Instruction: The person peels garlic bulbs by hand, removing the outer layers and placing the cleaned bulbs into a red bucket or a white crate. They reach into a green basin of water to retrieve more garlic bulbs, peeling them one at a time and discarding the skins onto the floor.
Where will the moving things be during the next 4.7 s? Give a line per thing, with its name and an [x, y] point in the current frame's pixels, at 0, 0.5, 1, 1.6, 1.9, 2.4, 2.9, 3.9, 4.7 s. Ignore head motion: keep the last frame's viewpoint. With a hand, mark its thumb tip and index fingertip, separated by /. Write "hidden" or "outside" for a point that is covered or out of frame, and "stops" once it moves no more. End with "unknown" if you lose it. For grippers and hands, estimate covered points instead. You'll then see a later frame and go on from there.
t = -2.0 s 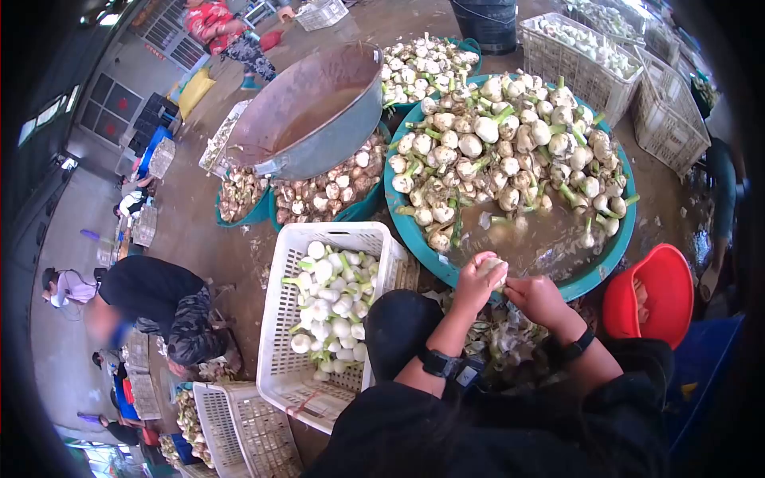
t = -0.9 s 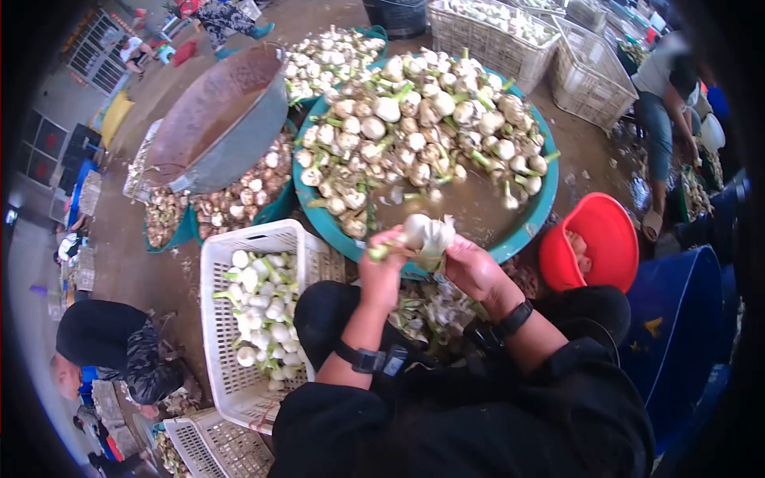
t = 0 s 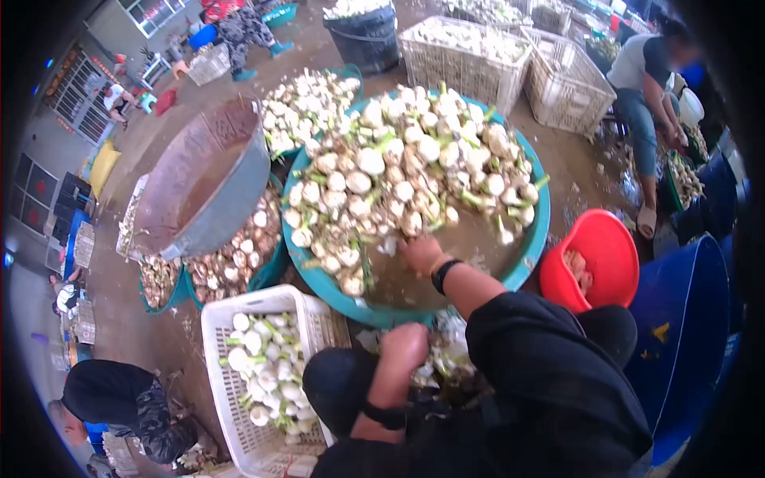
garlic bulb: hidden [408, 297] [413, 308] [437, 325] [404, 298] [294, 350] hidden hidden hidden
garlic bulb: hidden hidden hidden hidden hidden hidden [412, 289] [416, 318] [375, 305]
left hand: [421, 337]/[419, 338] [410, 283]/[402, 278] [409, 291]/[409, 292] [449, 332]/[445, 308] [385, 303]/[390, 294] [268, 344]/[268, 339] [391, 295]/[382, 294] [404, 299]/[414, 294] [358, 307]/[368, 302]
right hand: [408, 253]/[407, 246] [426, 312]/[426, 314] [431, 323]/[434, 323] [450, 308]/[451, 316] [461, 316]/[445, 318] [472, 323]/[466, 319] [417, 295]/[422, 300] [431, 320]/[428, 333] [481, 329]/[465, 328]

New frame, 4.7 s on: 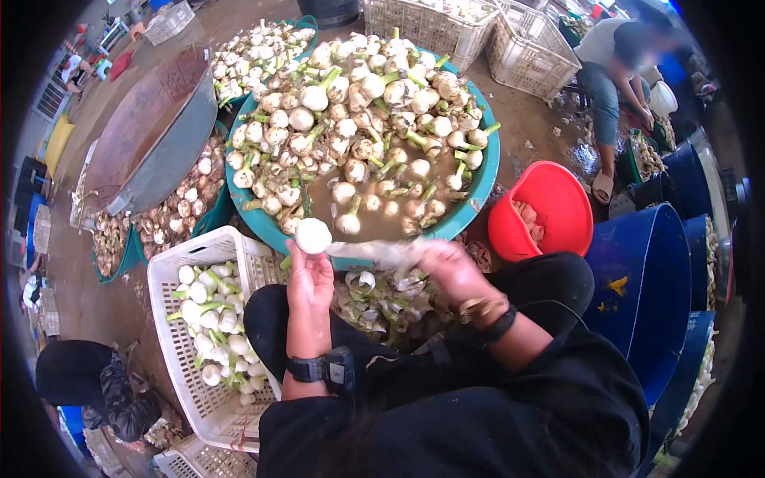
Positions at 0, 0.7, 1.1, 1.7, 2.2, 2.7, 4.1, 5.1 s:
garlic bulb: hidden hidden [330, 226] [353, 239] [317, 233] [315, 251] hidden hidden
garlic bulb: hidden hidden hidden hidden hidden hidden [371, 255] [214, 281]
left hand: [294, 238]/[305, 234] [306, 234]/[313, 235] [328, 211]/[332, 218] [367, 240]/[359, 226] [291, 231]/[307, 229] [258, 243]/[285, 246] [364, 236]/[372, 232] [193, 283]/[199, 278]
right hand: [422, 255]/[405, 255] [382, 227]/[383, 217] [348, 238]/[357, 238] [368, 230]/[376, 235] [423, 237]/[408, 230] [367, 259]/[373, 254] [386, 244]/[386, 255] [412, 258]/[411, 252]

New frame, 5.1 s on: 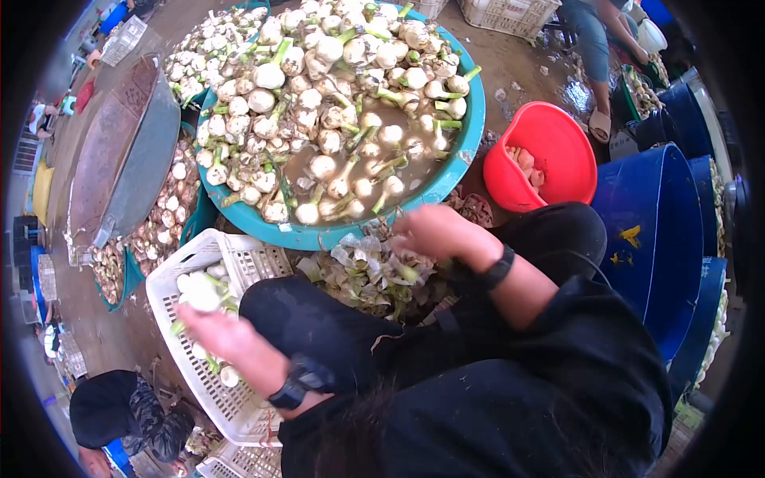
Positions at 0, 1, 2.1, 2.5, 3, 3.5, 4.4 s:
garlic bulb: hidden hidden hidden [365, 202] [333, 233] [355, 231] hidden
left hand: [178, 302]/[185, 294] [326, 214]/[336, 212] [287, 224]/[299, 224] [211, 275]/[193, 288] [327, 212]/[339, 215] [355, 242]/[352, 218] [239, 242]/[266, 231]
right hand: [400, 230]/[399, 222] [359, 227]/[363, 237] [355, 218]/[347, 224] [366, 201]/[376, 200] [358, 238]/[364, 241] [359, 208]/[358, 220] [375, 181]/[378, 174]

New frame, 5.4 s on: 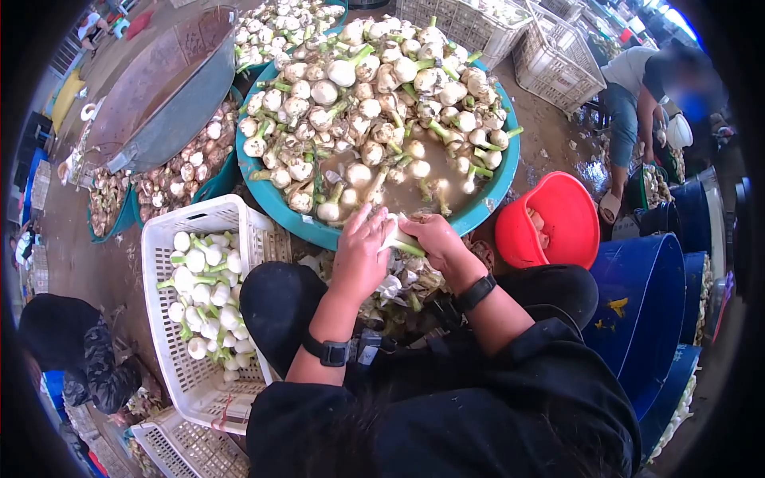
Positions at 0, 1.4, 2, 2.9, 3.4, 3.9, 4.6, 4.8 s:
garlic bulb: hidden [399, 198] [385, 233] [398, 238] [352, 217] [357, 226] [340, 236] [327, 239]
left hand: [384, 241]/[393, 216] [361, 202]/[372, 214] [375, 208]/[385, 208] [397, 255]/[405, 224] [335, 210]/[337, 209] [340, 211]/[343, 219] [322, 212]/[337, 214] [293, 219]/[303, 216]
right hand: [401, 216]/[395, 221] [407, 207]/[413, 214] [399, 231]/[393, 249] [412, 228]/[407, 235] [419, 269]/[422, 263] [418, 244]/[417, 240] [410, 279]/[420, 269] [367, 256]/[379, 237]

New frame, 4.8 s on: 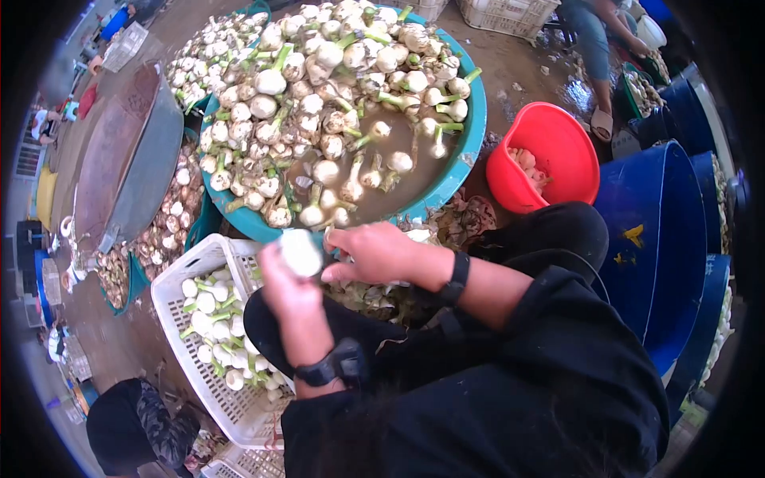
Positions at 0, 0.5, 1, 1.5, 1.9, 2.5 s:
garlic bulb: [400, 161] [369, 191] [339, 239] [368, 237] [312, 223] [303, 243]
left hand: [261, 246]/[270, 239] [287, 228]/[281, 221] [335, 217]/[346, 219] [370, 246]/[364, 211] [296, 228]/[305, 224] [281, 231]/[296, 230]
right hand: [339, 260]/[349, 236] [374, 183]/[375, 172] [370, 245]/[379, 241] [374, 218]/[376, 227] [423, 218]/[407, 216] [374, 272]/[369, 259]

